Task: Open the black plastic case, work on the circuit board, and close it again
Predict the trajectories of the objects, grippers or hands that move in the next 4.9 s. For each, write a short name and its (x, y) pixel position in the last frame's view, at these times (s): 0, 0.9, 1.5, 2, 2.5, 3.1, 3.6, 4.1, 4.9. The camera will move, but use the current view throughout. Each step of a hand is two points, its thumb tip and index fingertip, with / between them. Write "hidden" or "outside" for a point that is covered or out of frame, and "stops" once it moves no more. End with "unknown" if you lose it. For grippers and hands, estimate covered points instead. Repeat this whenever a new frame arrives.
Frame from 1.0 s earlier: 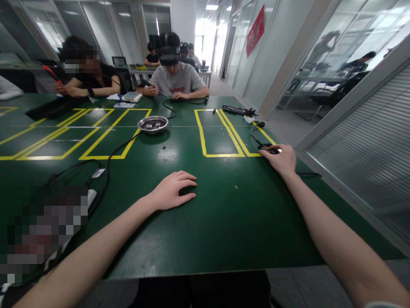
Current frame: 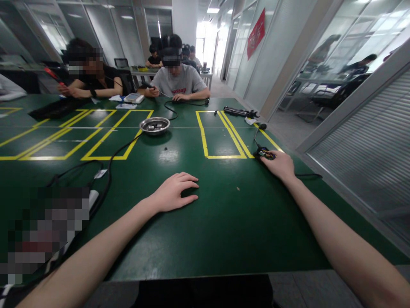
green circuit board with attached cord: (256, 164) (211, 197) (214, 193) (214, 192) (197, 194) (200, 194) (200, 193) (201, 192) (200, 188)
black plastic case cover: (249, 161) (199, 195) (201, 185) (200, 182) (199, 181) (201, 175) stops
black plastic case base: (247, 168) (200, 210) (200, 210) (200, 210) (200, 210) (200, 210) (200, 210) (204, 206) (199, 200)
left hand: (197, 197)/(199, 190) (198, 198)/(201, 195) (192, 196)/(195, 192) (191, 202)/(199, 186) (193, 202)/(201, 188) (196, 194)/(197, 184) (193, 189)/(193, 191) (193, 188)/(194, 191) (192, 185)/(195, 187)

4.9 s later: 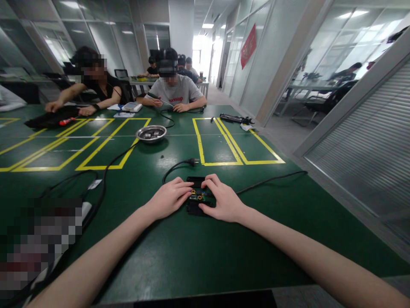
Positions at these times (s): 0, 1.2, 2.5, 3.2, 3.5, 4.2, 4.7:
green circuit board with attached cord: (198, 197) (199, 206) (199, 203) (200, 203) (198, 205) hidden hidden
black plastic case cover: (196, 181) (196, 181) (196, 181) (201, 189) (201, 199) stops
left hand: (190, 193)/(193, 195) (182, 201)/(178, 207) (190, 190)/(188, 193) (194, 214)/(197, 182) (193, 212)/(197, 196) (193, 211)/(194, 201) (196, 207)/(196, 196)
right hand: (201, 205)/(201, 190) (210, 198)/(223, 205) (210, 194)/(208, 198) (208, 190)/(202, 185) (206, 205)/(200, 200) (207, 210)/(199, 206) (203, 206)/(198, 196)

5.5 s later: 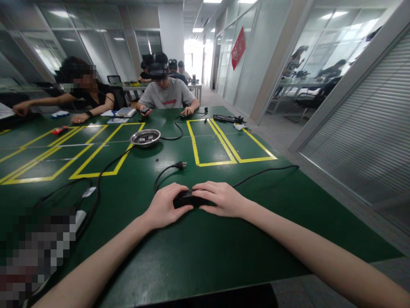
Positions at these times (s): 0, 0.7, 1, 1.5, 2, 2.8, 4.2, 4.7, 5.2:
green circuit board with attached cord: hidden hidden hidden hidden hidden hidden (251, 158) (256, 156) (264, 153)
black plastic case cover: (188, 197) (192, 198) (198, 201) (199, 199) (245, 146) (257, 152) (255, 151) (253, 153) (252, 155)
black plastic case base: (189, 203) (193, 204) (198, 206) (199, 203) (244, 151) (256, 155) (250, 160) stops
left hand: (192, 206)/(189, 195) (194, 207)/(193, 193) (192, 206)/(198, 193) (194, 206)/(195, 194) (193, 216)/(200, 196) stops
right hand: (200, 206)/(191, 196) (197, 204)/(196, 197) (199, 192)/(198, 198) (199, 210)/(190, 195) (242, 147)/(243, 143) (253, 155)/(254, 148) (261, 149)/(258, 154) (248, 157)/(251, 157) (256, 155)/(259, 149)

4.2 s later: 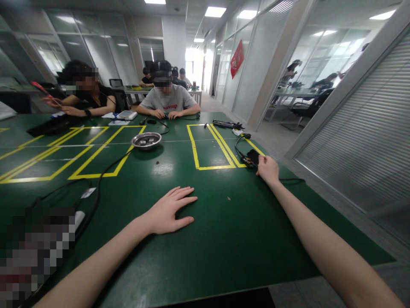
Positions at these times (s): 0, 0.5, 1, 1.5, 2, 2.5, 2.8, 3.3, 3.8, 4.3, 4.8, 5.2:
green circuit board with attached cord: (250, 163) (255, 161) (262, 159) (240, 167) (205, 211) (206, 204) (201, 206) (195, 206) (193, 204) (199, 213) (196, 218) (199, 219)
black plastic case cover: (254, 157) (252, 158) (251, 160) (231, 169) (193, 205) (196, 192) (196, 192) (196, 192) (194, 190) (191, 191) stops
black plastic case base: (249, 165) (248, 163) (248, 164) (229, 174) (202, 229) stops
left hand: (192, 221)/(198, 199) (192, 221)/(198, 199) (193, 222)/(199, 199) (193, 221)/(200, 199) (198, 233)/(197, 209) (195, 229)/(198, 193) (194, 223)/(196, 196) (191, 217)/(197, 199) (190, 210)/(194, 196) (188, 207)/(182, 214) (182, 219)/(181, 219) (185, 220)/(185, 224)
right hand: (260, 155)/(257, 159) (246, 162)/(250, 162) (255, 160)/(258, 154) (235, 171)/(233, 167) (203, 219)/(197, 211) (209, 206)/(216, 203) (210, 210)/(213, 209) (202, 209)/(206, 209) (198, 206)/(203, 203) (208, 208)/(210, 212) (206, 214)/(208, 217) (208, 216)/(209, 218)

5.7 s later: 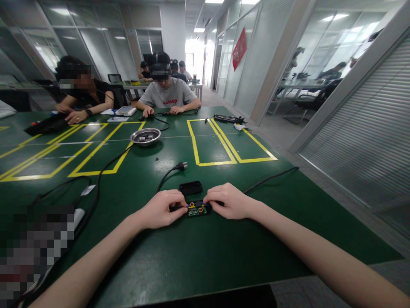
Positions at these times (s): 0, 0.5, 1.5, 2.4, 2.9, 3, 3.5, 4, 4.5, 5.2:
black plastic case cover: (190, 188) (190, 188) (194, 191) (193, 203) (195, 202) (195, 202) (198, 204) (191, 199) (195, 196) (198, 201)
black plastic case base: (198, 212) (197, 209) (196, 209) (194, 210) (197, 207) (196, 208) (198, 209) (192, 204) (195, 201) (199, 205)
left hand: (186, 209)/(184, 214) (183, 206)/(187, 208) (190, 216)/(194, 181) (190, 216)/(191, 201) (192, 208)/(189, 201) (192, 210)/(189, 201) (196, 212)/(187, 208) (194, 202)/(187, 206) (194, 205)/(190, 198) (194, 203)/(194, 199)
right hand: (209, 204)/(207, 208) (213, 203)/(210, 204) (200, 197)/(193, 188) (202, 217)/(193, 208) (204, 211)/(193, 197) (204, 209)/(193, 197) (200, 215)/(197, 203) (203, 198)/(190, 193) (201, 205)/(202, 197) (199, 215)/(190, 194)

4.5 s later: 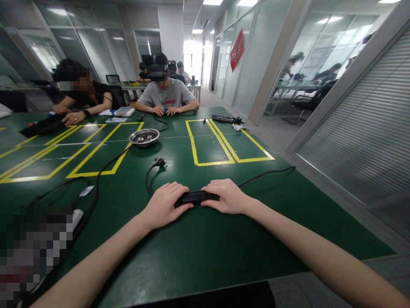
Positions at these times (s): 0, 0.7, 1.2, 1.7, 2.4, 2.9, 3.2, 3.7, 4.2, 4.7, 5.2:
green circuit board with attached cord: (195, 205) (195, 205) (195, 205) (195, 205) (195, 205) (195, 205) (195, 205) (195, 205) (195, 205) (195, 205) (253, 156)
black plastic case cover: (194, 196) (197, 201) (216, 163) (248, 151) (270, 143) (252, 154) (249, 154) (249, 154) (253, 155) (257, 153) (254, 152)
black plastic case base: (194, 201) (198, 205) (215, 166) (247, 154) (268, 147) (251, 157) (249, 157) (248, 158) (252, 158) (251, 160) (251, 157)
left hand: (193, 205)/(189, 197) (192, 203)/(193, 199) (188, 200)/(195, 185) (188, 203)/(193, 201) stops
right hand: (200, 205)/(201, 197) (198, 214)/(188, 194) (217, 170)/(214, 157) (246, 154)/(251, 147) (264, 145)/(272, 138) (248, 156)/(250, 149) (247, 157)/(249, 149) (246, 157)/(249, 150) (248, 157)/(252, 151) (263, 151)/(260, 154) (249, 157)/(251, 157)

